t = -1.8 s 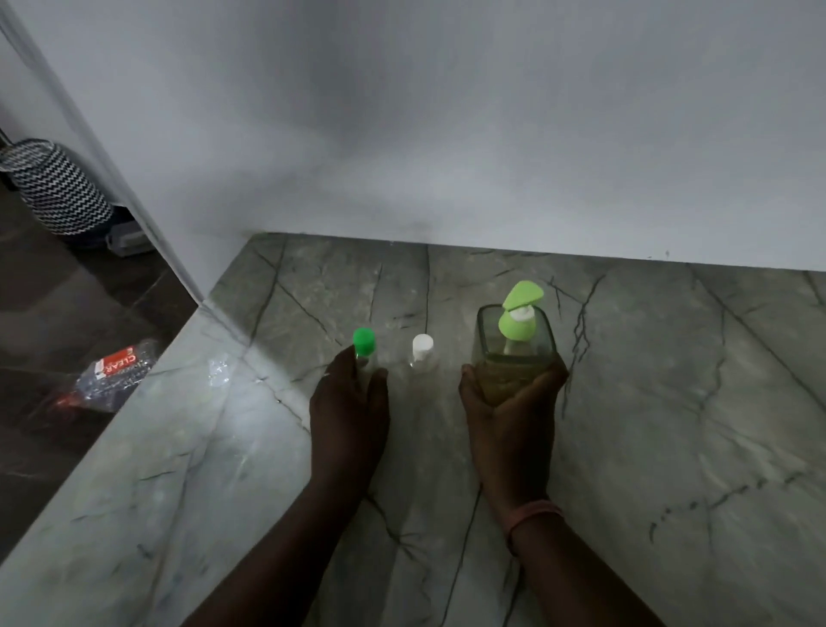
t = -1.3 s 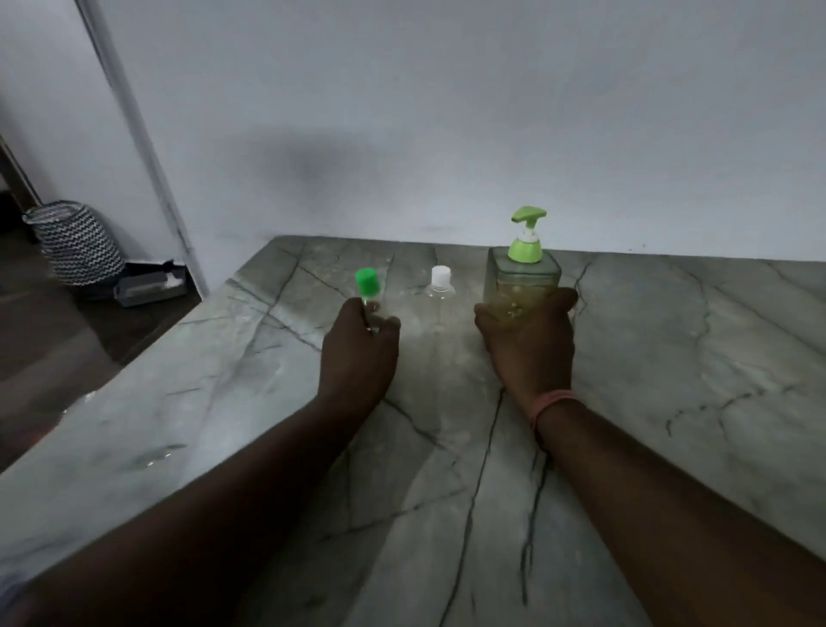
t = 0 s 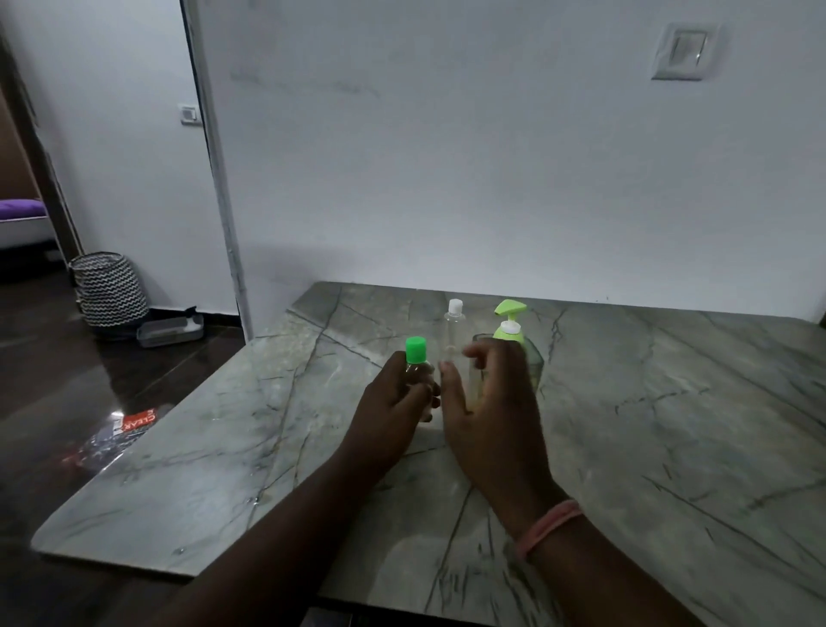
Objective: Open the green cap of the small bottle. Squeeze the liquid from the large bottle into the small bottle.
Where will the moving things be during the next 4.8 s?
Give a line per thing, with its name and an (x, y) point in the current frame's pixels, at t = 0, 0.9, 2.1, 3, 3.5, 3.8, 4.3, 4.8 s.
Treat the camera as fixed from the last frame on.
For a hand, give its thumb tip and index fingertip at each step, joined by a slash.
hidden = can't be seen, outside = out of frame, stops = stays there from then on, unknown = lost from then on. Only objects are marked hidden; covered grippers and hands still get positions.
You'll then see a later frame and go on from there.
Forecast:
small clear plastic bottle: (417, 383) (394, 381) (399, 382) (366, 365) (360, 358) (382, 360) (443, 363) (457, 352)
green bottle cap: (416, 349) (407, 352) (418, 356) (410, 373) (410, 395) (409, 398) hidden hidden
large soap bottle with green pump: (512, 372) (512, 372) (512, 372) (512, 372) (512, 372) (512, 372) (508, 385) (508, 389)
left hand: (429, 380)/(434, 372) (418, 386)/(418, 385) (429, 383)/(426, 375) (384, 370)/(375, 351) (375, 360)/(371, 348) (401, 363)/(396, 342) (453, 374)/(453, 354) (474, 354)/(471, 338)
right hand: (443, 365)/(470, 347) (405, 353)/(397, 337) (406, 354)/(420, 328) (402, 373)/(411, 354) (415, 404)/(418, 334) (445, 320)/(434, 305) (498, 282)/(485, 312) (486, 261)/(485, 300)

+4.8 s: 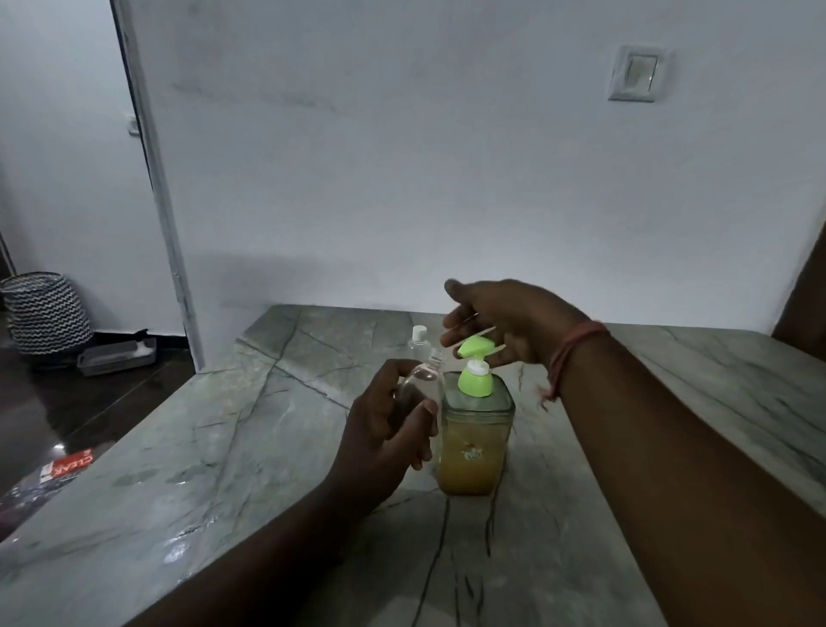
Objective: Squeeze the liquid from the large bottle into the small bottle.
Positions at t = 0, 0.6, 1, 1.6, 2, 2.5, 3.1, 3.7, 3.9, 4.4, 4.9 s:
left hand: (435, 399)/(432, 379) (437, 399)/(443, 368) (446, 399)/(454, 369) (437, 397)/(437, 360) (426, 391)/(427, 377) (429, 391)/(427, 373) (424, 385)/(431, 363) (422, 381)/(431, 361) (423, 385)/(430, 363) (407, 382)/(438, 365) (406, 384)/(433, 361)
right hand: (447, 290)/(447, 332) (441, 297)/(437, 348) (437, 310)/(440, 356) (430, 309)/(448, 339) (429, 303)/(446, 339) (438, 299)/(442, 325) (434, 298)/(445, 341) (427, 295)/(446, 333) (435, 294)/(446, 334) (433, 293)/(446, 334) (431, 294)/(444, 342)

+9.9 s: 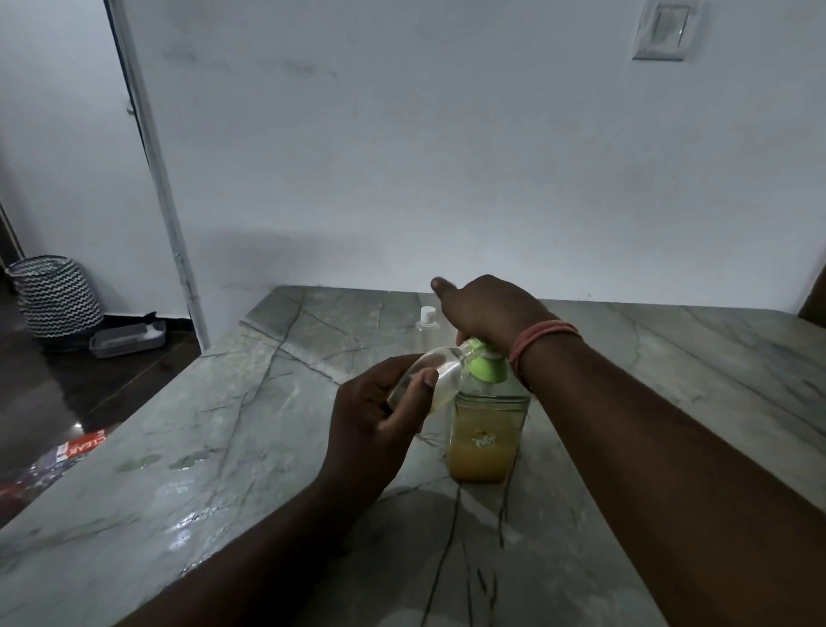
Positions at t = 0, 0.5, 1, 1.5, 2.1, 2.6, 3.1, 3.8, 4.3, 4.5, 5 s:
right hand: (435, 279)/(457, 320) (443, 273)/(466, 315) (443, 271)/(472, 313) (443, 275)/(474, 311) (440, 269)/(475, 297) stops

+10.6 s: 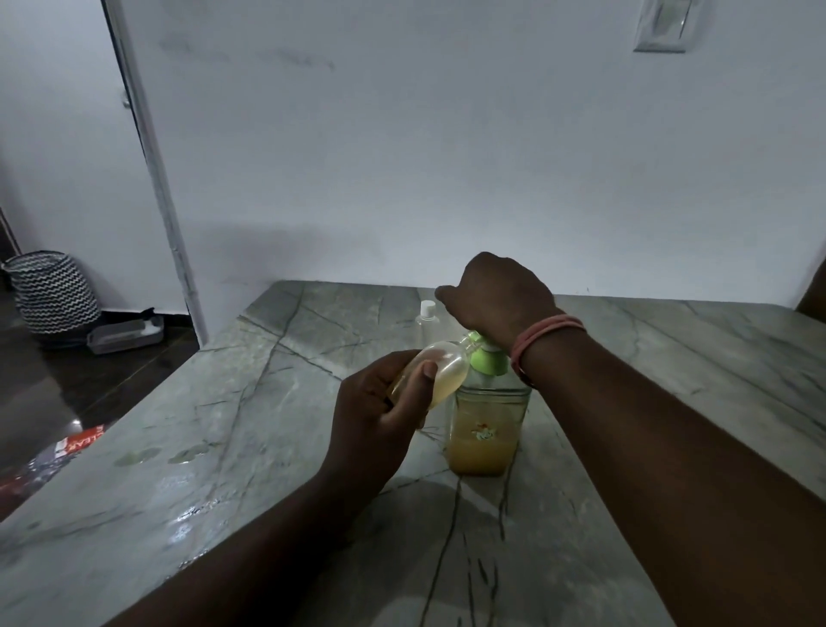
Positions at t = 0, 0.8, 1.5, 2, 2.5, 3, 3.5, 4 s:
left hand: (429, 363)/(445, 348) (429, 361)/(443, 349) (431, 362)/(446, 349) (430, 364)/(446, 349) (430, 363)/(446, 350) (428, 363)/(444, 347) (431, 360)/(446, 350) (390, 344)/(436, 351)

